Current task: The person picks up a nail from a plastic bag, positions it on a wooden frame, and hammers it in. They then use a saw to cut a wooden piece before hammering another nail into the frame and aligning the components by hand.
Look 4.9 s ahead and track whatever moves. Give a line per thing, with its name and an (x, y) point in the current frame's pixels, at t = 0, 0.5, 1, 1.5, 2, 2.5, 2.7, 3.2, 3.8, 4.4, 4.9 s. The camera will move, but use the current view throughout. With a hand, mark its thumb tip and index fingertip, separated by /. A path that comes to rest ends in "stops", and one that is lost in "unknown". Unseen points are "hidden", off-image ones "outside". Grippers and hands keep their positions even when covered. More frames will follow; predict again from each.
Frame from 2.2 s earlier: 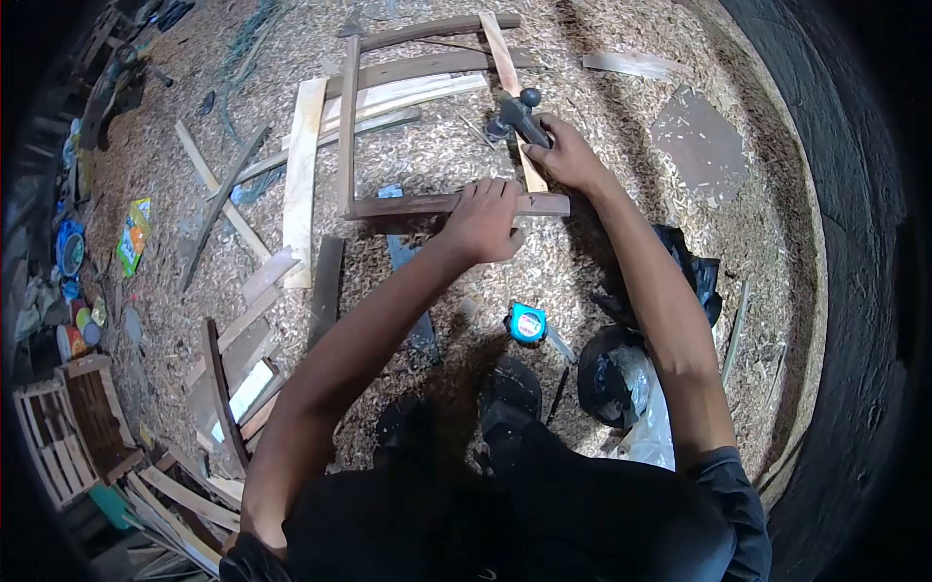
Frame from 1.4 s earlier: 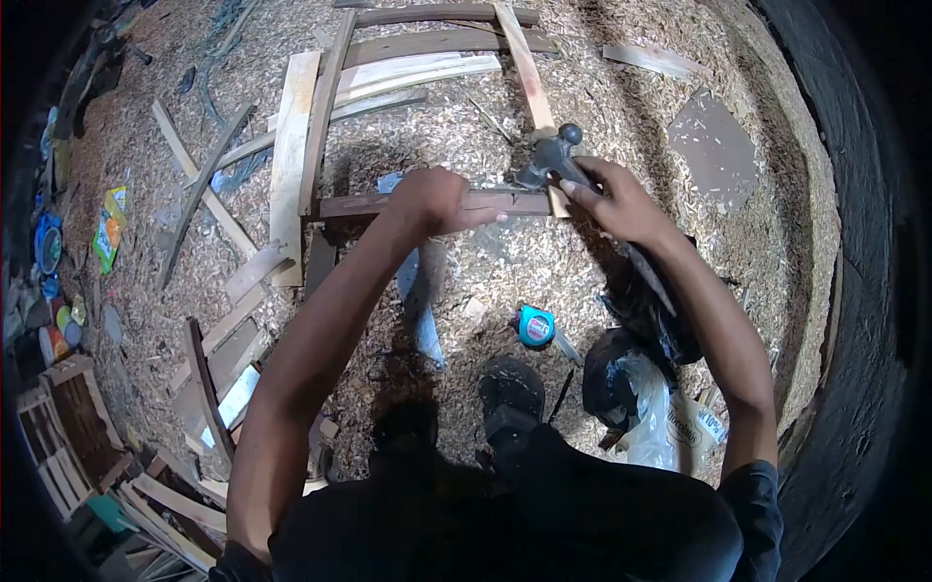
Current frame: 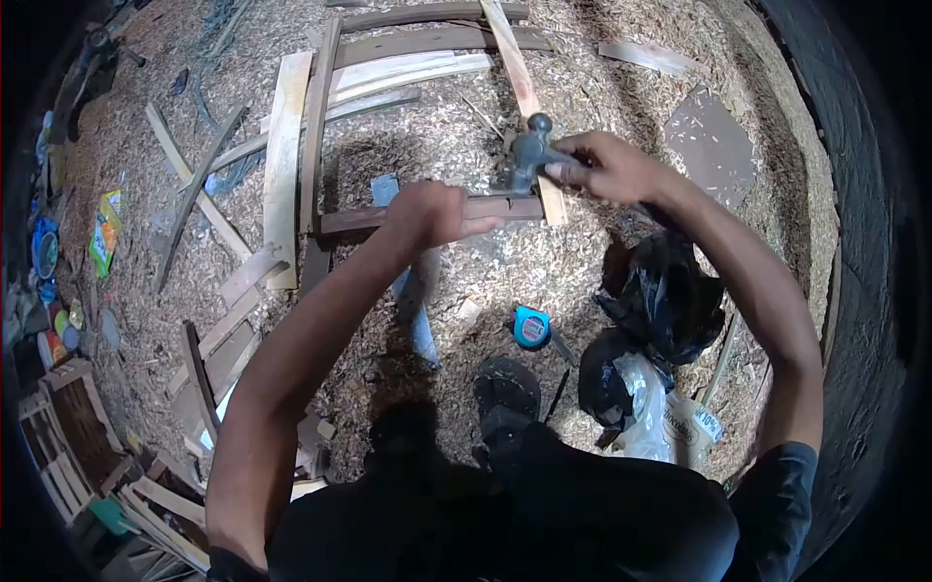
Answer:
ball-peen hammer: (571, 163) (582, 160) (579, 160) (566, 194) (597, 164) (581, 184) (579, 193) stops
left hand: (498, 232)/(451, 217) (498, 230)/(448, 216) (495, 234)/(445, 219) (497, 244)/(445, 224) (490, 236)/(456, 210) (501, 238)/(510, 214) (504, 238)/(510, 218) (501, 239)/(499, 209) (505, 201)/(490, 201) (509, 202)/(496, 206) (509, 206)/(491, 210)
right hand: (551, 170)/(561, 180) (554, 146)/(558, 158) (552, 154)/(553, 155) (545, 194)/(550, 190) (583, 161)/(599, 158) (576, 194)/(589, 170) (545, 207)/(549, 208) (533, 207)/(534, 208) (520, 227)/(520, 212) stops

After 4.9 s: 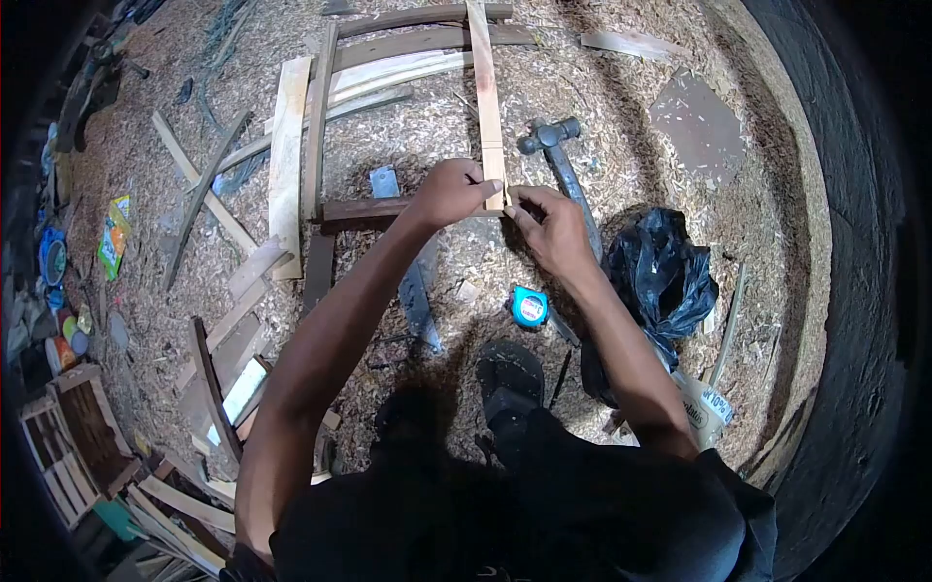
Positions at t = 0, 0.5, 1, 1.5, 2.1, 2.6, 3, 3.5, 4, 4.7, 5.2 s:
rectangular wooden frame: (405, 113) (408, 113) (407, 113) (406, 112) (406, 113) (405, 112) (416, 101) (551, 90) (548, 99) (563, 92) (576, 99)
left hand: (500, 188)/(484, 193) (487, 201)/(488, 188) (488, 212)/(483, 194) (484, 219)/(492, 186) (483, 221)/(493, 195) (478, 219)/(483, 183) (480, 229)/(486, 198) (480, 203)/(498, 191) (456, 185)/(480, 170) (470, 147)/(464, 134) (487, 180)/(475, 152)
right hand: (513, 209)/(515, 193) (507, 214)/(515, 197) (506, 213)/(508, 201) (505, 215)/(509, 195) (507, 216)/(509, 198) (515, 221)/(515, 188) (518, 230)/(524, 200) (502, 244)/(525, 219) (562, 198)/(568, 189) (533, 187)/(526, 159) (542, 186)/(547, 156)

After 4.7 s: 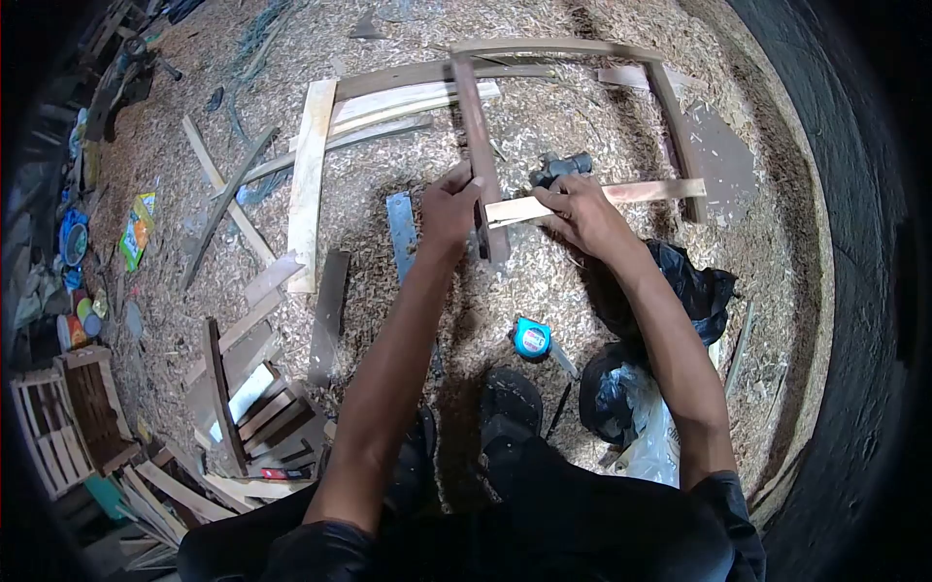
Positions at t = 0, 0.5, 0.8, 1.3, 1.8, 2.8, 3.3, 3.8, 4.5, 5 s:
ball-peen hammer: (569, 186) (569, 186) (577, 214) (580, 271) (591, 313) (581, 271) (593, 298) (564, 300) stops
left hand: (482, 180)/(478, 166) (496, 213)/(486, 185) (499, 233)/(493, 205) (495, 227)/(489, 202) (492, 235)/(491, 208) stops
right hand: (541, 222)/(535, 194) (549, 221)/(554, 192) (579, 240)/(599, 228) (581, 295)/(596, 294) (573, 342)/(580, 335) (575, 285)/(566, 292) (575, 314)/(584, 305) (551, 226)/(550, 189) (541, 227)/(538, 201) (545, 229)/(541, 201)

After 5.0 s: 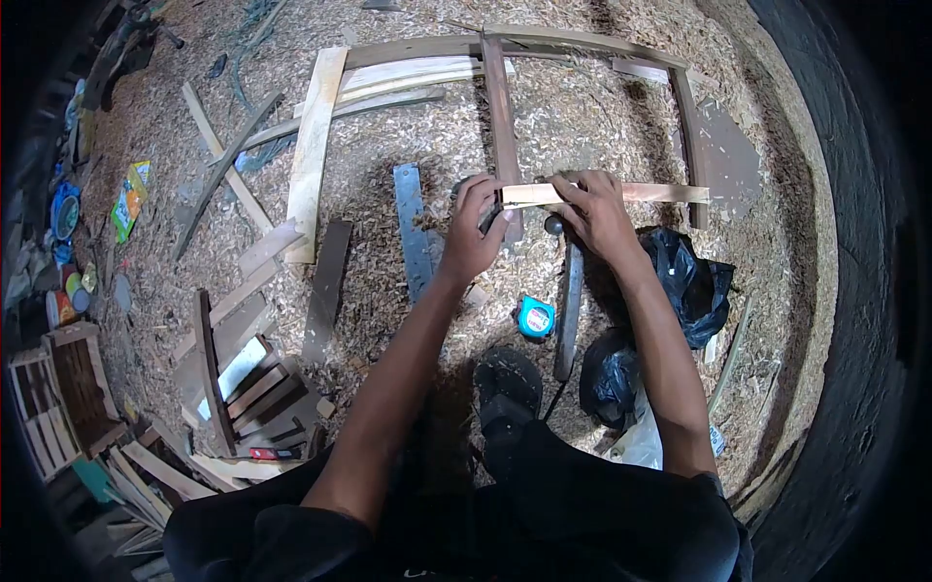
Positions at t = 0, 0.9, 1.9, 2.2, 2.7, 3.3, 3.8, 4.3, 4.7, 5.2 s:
ball-peen hammer: (572, 279) (572, 279) (578, 274) (583, 288) (568, 249) (558, 246) (544, 258) (574, 253) (566, 248) (571, 245)
right hand: (557, 207)/(554, 179) (561, 206)/(555, 179) (562, 285)/(582, 283) (580, 302)/(560, 313) (570, 252)/(555, 269) (560, 252)/(547, 266) (539, 264)/(529, 279) (561, 257)/(547, 269) (549, 266)/(554, 259) (557, 264)/(572, 249)

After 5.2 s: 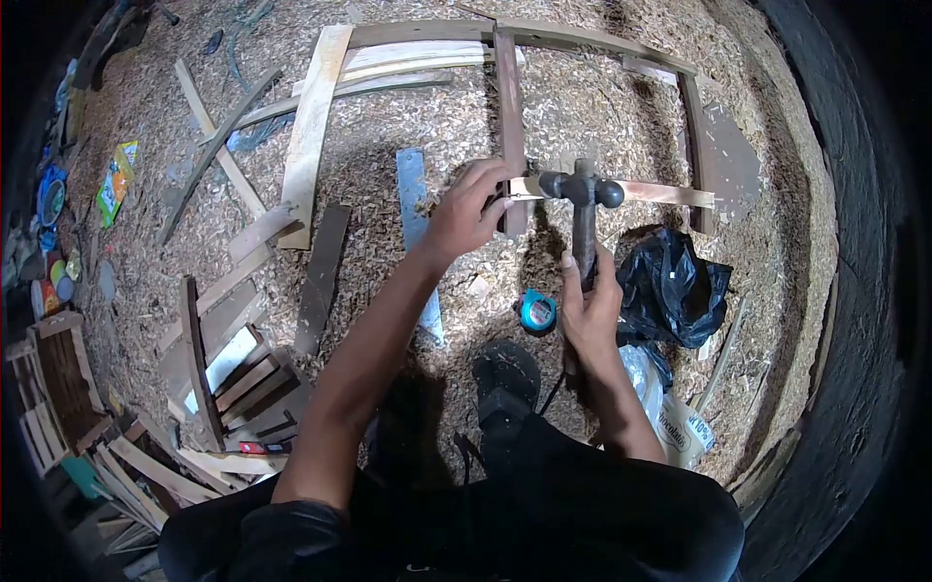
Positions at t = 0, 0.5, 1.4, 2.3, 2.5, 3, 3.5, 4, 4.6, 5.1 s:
ball-peen hammer: (584, 240) (576, 248) (588, 246) (604, 238) (592, 249) (576, 272) (579, 275) (585, 295) stops
rectangular wooden frame: (604, 113) (611, 114) (613, 114) (616, 118) (615, 119) (617, 121) (620, 121) (623, 124) (617, 121) (617, 119)
left hand: (505, 200)/(512, 172) (517, 202)/(519, 171) (517, 204)/(522, 170) (526, 209)/(522, 173) (535, 206)/(529, 173) (532, 202)/(529, 176) (531, 201)/(530, 175) (532, 212)/(527, 173) (528, 213)/(524, 174) (530, 213)/(518, 171)
right hand: (567, 259)/(582, 244) (564, 267)/(578, 244) (575, 262)/(589, 235) (587, 252)/(596, 238) (575, 262)/(583, 251) (560, 283)/(564, 278) (561, 281)/(570, 273) (570, 215)/(577, 178) (555, 206)/(540, 174) (545, 201)/(538, 173)

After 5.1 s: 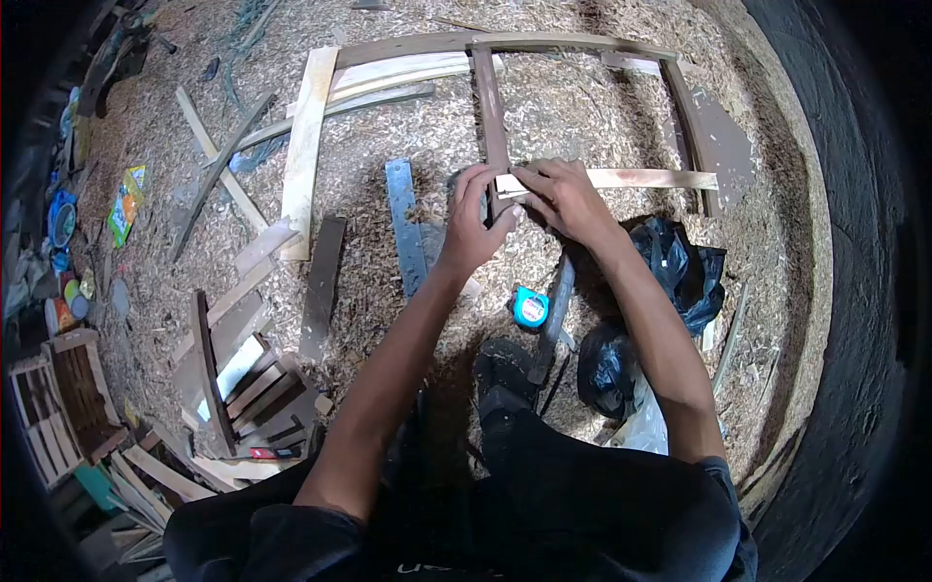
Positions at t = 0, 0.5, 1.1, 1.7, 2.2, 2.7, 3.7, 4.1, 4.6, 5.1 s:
left hand: (514, 212)/(498, 172) (514, 212)/(495, 174) (502, 204)/(496, 173) (498, 205)/(496, 177) (512, 215)/(492, 161) (515, 215)/(494, 161) (514, 217)/(498, 160) (513, 217)/(497, 160) (508, 216)/(489, 157) (507, 214)/(474, 161)
right hand: (527, 199)/(517, 172) (523, 201)/(514, 175) (518, 200)/(516, 170) (520, 202)/(518, 173) (517, 203)/(515, 173) (520, 205)/(517, 177) (515, 209)/(517, 183) (512, 209)/(520, 183) stops

